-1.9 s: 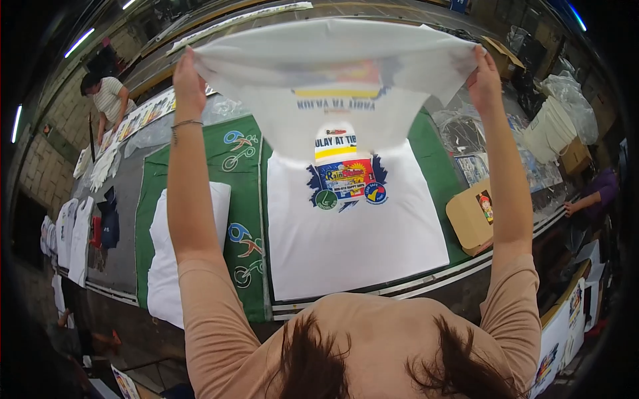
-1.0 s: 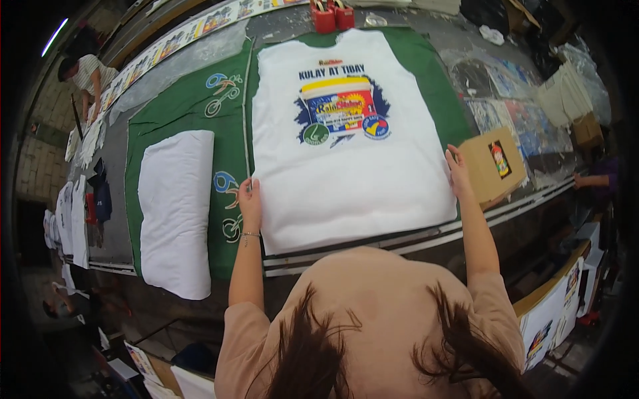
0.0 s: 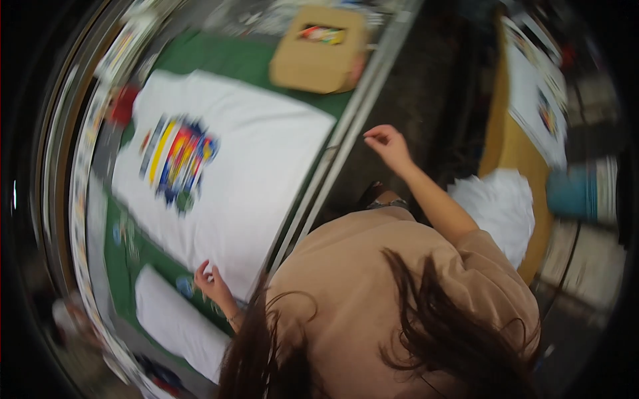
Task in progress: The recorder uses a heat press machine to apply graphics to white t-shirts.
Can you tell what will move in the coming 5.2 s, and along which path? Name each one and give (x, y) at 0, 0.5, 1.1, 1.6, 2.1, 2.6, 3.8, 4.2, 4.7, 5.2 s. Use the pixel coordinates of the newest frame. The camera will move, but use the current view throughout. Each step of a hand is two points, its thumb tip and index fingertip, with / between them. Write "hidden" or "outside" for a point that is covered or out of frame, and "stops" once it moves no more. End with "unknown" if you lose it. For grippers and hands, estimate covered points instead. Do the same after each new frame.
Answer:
plain white shirt: (494, 209) (494, 209) (494, 225) (489, 224) (498, 217) (477, 220) (537, 214) (544, 234) (516, 299) (456, 349)
left hand: (216, 268)/(207, 261) (371, 132)/(371, 127) (498, 188)/(494, 185) (512, 193)/(504, 190) (530, 165)/(527, 168) (494, 172)/(490, 170) (568, 150)/(570, 156) (581, 164)/(584, 171) (583, 206)/(586, 211) (553, 248)/(556, 252)
right hand: (369, 140)/(369, 135) (498, 212)/(500, 215) (514, 273)/(509, 272) (486, 260)/(482, 267) (492, 286)/(490, 287) (471, 275)/(469, 269) (495, 338)/(497, 339) (466, 368)/(470, 372) outside outside

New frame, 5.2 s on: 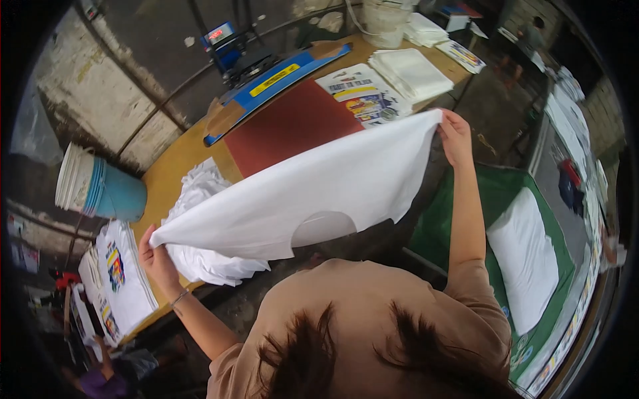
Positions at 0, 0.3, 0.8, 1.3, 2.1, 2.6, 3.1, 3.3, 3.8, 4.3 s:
plain white shirt: (310, 195) (330, 199) (306, 165) (305, 160) (298, 151) (299, 153) (302, 157) (302, 156) (300, 151) (301, 149)
left hand: (157, 237)/(153, 226) (221, 249)/(220, 242) (202, 178)/(200, 173) (267, 208)/(244, 198) (271, 205)/(253, 194) (243, 171)/(240, 168) (246, 217)/(263, 227) (255, 216)/(274, 210) (247, 207)/(255, 206) (243, 206)/(249, 202)
right hand: (440, 118)/(434, 111) (436, 133)/(432, 126) (373, 77)/(370, 72) (362, 140)/(361, 120) (357, 143)/(353, 117) (336, 110)/(336, 104) (375, 124)/(377, 136) (372, 134)/(367, 150) (373, 127)/(378, 132) (369, 130)/(369, 140)

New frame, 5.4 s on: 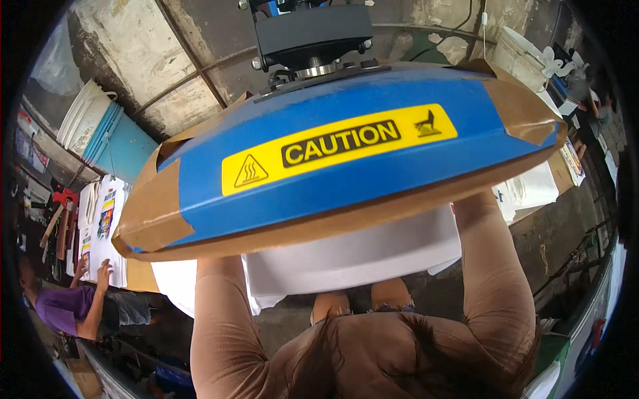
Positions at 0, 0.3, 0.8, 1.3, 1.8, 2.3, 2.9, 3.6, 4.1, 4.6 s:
plain white shirt: (349, 254) (350, 270) (352, 261) (354, 279) stops
printed transfer sheet: (489, 203) (489, 203) (489, 203) (485, 175) (574, 220) (493, 235) (342, 217) (353, 203) (353, 199) (360, 210)
left hand: (232, 169)/(244, 168) (237, 192)/(249, 192) (239, 253)/(251, 248) (258, 286)/(264, 288) (498, 224)/(487, 244) (395, 234)/(379, 224) (279, 233)/(271, 211) (285, 206)/(284, 191) (285, 206)/(284, 191) (252, 214)/(249, 215)
right hand: (433, 133)/(426, 131) (447, 159)/(436, 160) (457, 217)/(450, 220) (476, 225)/(487, 232) (520, 229)/(525, 229) (489, 246)/(500, 224) (420, 243)/(421, 223) (422, 210)/(417, 196) (420, 210)/(416, 194) (438, 197)/(442, 183)

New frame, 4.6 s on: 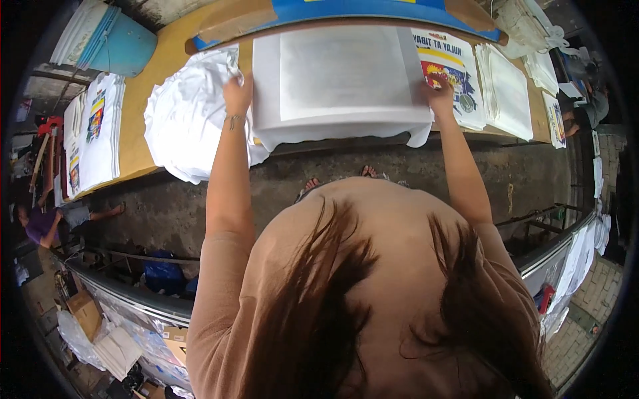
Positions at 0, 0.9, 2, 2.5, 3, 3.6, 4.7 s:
plain white shirt: (339, 125) (346, 94) (205, 156) stops
blue heat press lid with handle: (339, 8) (339, 8) (339, 8) (339, 8) (346, 38) (340, 59) (302, 55)
left hand: (254, 74)/(249, 77) (228, 96)/(229, 94) (284, 112)/(281, 96) unknown
right hand: (419, 83)/(425, 74) (444, 88)/(442, 80) (402, 104)/(402, 89) unknown

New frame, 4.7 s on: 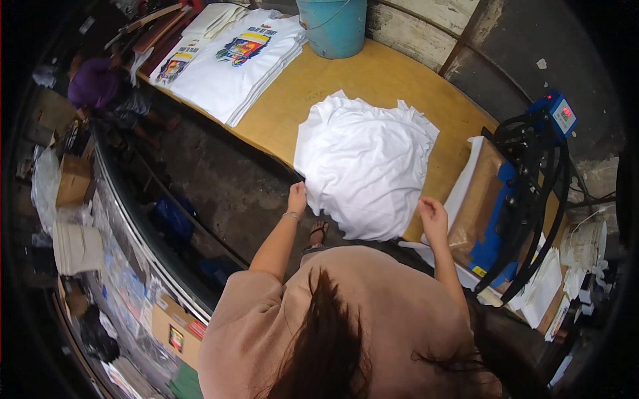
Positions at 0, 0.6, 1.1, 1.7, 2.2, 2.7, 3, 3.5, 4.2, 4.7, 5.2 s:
plain white shirt: (364, 168) (361, 167) (356, 177) (366, 212) (368, 213) (368, 137) (393, 78) (388, 122) (356, 174) (374, 161) (374, 161)
left hand: (302, 182)/(302, 184) (308, 172)/(306, 182) (303, 151)/(299, 152) (317, 177)/(309, 165) (304, 147)/(308, 147) (255, 37)/(262, 27) (235, 3)/outside (172, 38)/(177, 24) (228, 84)/(234, 74) (310, 108)/(313, 103) outside
right hand: (420, 204)/(421, 203) (440, 192)/(439, 195) (428, 231)/(421, 224) (447, 271)/(445, 262) (464, 256)/(466, 245) (532, 222)/(544, 207) (561, 190)/(566, 176) (559, 243)/(565, 227) (496, 211)/(499, 202) (417, 173)/(421, 167) (453, 314)/(451, 309)

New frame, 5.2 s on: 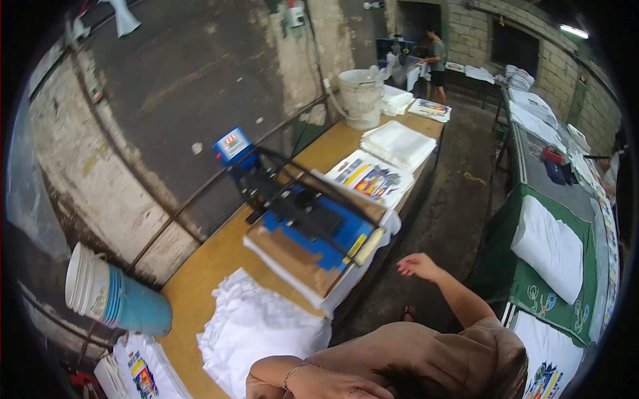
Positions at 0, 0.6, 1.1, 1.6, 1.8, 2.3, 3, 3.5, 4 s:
left hand: outside (534, 255)/(542, 249) (552, 256)/(555, 256) (557, 269)/(558, 268) (557, 271)/(559, 270) (559, 273)/(562, 271) (563, 258)/(565, 258) (521, 187)/(526, 190) (521, 186)/(525, 187)
right hand: (402, 264)/(399, 265) (512, 218)/(525, 205) (516, 212)/(516, 213) stops

